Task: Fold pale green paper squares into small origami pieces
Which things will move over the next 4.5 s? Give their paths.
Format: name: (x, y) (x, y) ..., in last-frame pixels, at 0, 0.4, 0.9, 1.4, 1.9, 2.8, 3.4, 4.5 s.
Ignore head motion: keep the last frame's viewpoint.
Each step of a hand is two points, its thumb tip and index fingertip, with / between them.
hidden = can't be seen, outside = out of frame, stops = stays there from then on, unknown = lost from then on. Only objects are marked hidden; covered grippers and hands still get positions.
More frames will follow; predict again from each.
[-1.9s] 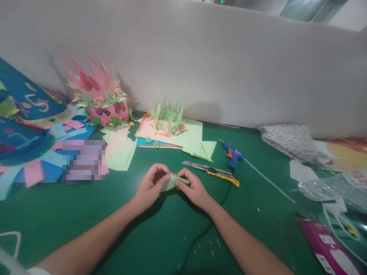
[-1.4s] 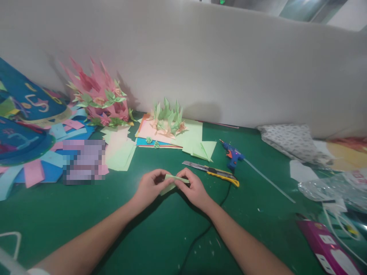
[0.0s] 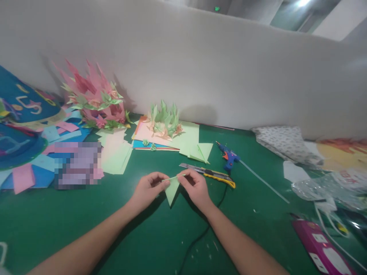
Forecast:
folded pale green paper: (172, 189) (174, 196) (172, 183) (169, 178) (166, 179) (169, 184) (168, 185) (167, 187)
left hand: (170, 182)/(169, 181) (173, 185)/(171, 190) (170, 180)/(165, 182) (171, 182)/(169, 180) (171, 183)/(168, 185) (165, 178)/(164, 176) (167, 177)/(166, 182) (165, 176)/(163, 179)
right hand: (179, 177)/(179, 179) (177, 178)/(176, 181) (174, 184)/(174, 174) (175, 181)/(174, 180) (174, 183)/(174, 184) (174, 180)/(175, 184) (174, 182)/(174, 185) (172, 187)/(173, 191)

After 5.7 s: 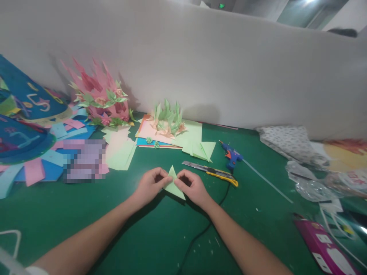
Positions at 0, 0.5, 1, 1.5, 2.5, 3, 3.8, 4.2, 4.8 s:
folded pale green paper: (173, 185) (174, 182) (175, 181) (171, 173) (167, 175) (167, 179) (163, 183) (170, 168) (170, 178)
left hand: (171, 178)/(167, 182) (174, 180)/(170, 178) (175, 182)/(170, 180) (174, 178)/(172, 177) (172, 178)/(170, 179) (170, 171)/(168, 178) (162, 166)/(165, 164) (168, 170)/(164, 167) (169, 171)/(166, 166)
right hand: (175, 180)/(178, 183) (177, 178)/(180, 182) (178, 177)/(180, 181) (176, 180)/(176, 185) (173, 185)/(176, 191) (170, 187)/(178, 196) (172, 188)/(175, 200) (176, 180)/(173, 177) (180, 177)/(179, 171)

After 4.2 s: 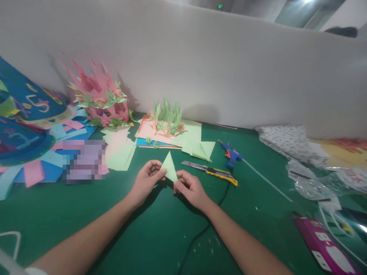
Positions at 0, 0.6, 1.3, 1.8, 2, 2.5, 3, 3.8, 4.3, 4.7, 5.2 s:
folded pale green paper: (169, 168) (170, 177) (170, 179) (170, 176) (170, 176) (171, 179) (169, 183) (168, 187) stops
left hand: (168, 170)/(163, 167) (169, 171)/(165, 166) (171, 173)/(172, 169) (171, 174)/(169, 168) (170, 174)/(169, 168) (173, 177)/(171, 171) (175, 178)/(171, 175) (174, 176)/(173, 178) stops
right hand: (176, 180)/(173, 177) (180, 177)/(178, 170) (180, 175)/(181, 174) (178, 177)/(179, 170) (178, 177)/(178, 171) (179, 179)/(179, 174) (180, 178)/(177, 178) (177, 179)/(173, 179) stops

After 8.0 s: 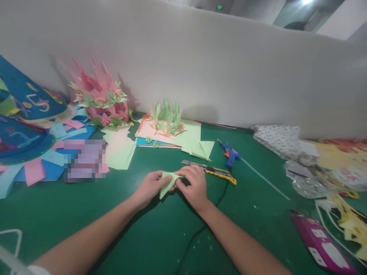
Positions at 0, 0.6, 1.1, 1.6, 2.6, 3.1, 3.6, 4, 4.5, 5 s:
right hand: (178, 177)/(176, 175) (179, 177)/(177, 177) (178, 178)/(177, 178) (175, 178)/(171, 174) (177, 178)/(175, 177) (177, 178)/(176, 178) (175, 179)/(173, 178) (175, 180)/(170, 173) (177, 180)/(167, 173) (178, 181)/(167, 172)

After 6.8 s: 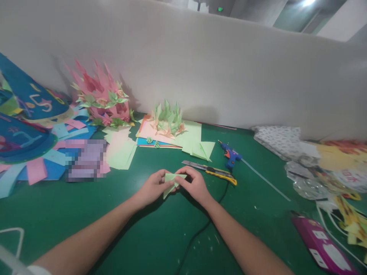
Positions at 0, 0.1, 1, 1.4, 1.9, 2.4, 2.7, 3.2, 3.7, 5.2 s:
left hand: (177, 181)/(174, 178) (177, 181)/(174, 180) (173, 175)/(172, 176) (175, 179)/(171, 180) (174, 178)/(171, 179) (174, 179)/(171, 182) (174, 179)/(170, 183) (174, 176)/(170, 182) (174, 177)/(169, 184) (174, 182)/(164, 175)
right hand: (177, 177)/(176, 175) (176, 177)/(177, 178) (177, 181)/(176, 169) (177, 179)/(177, 177) (177, 178)/(176, 179) stops

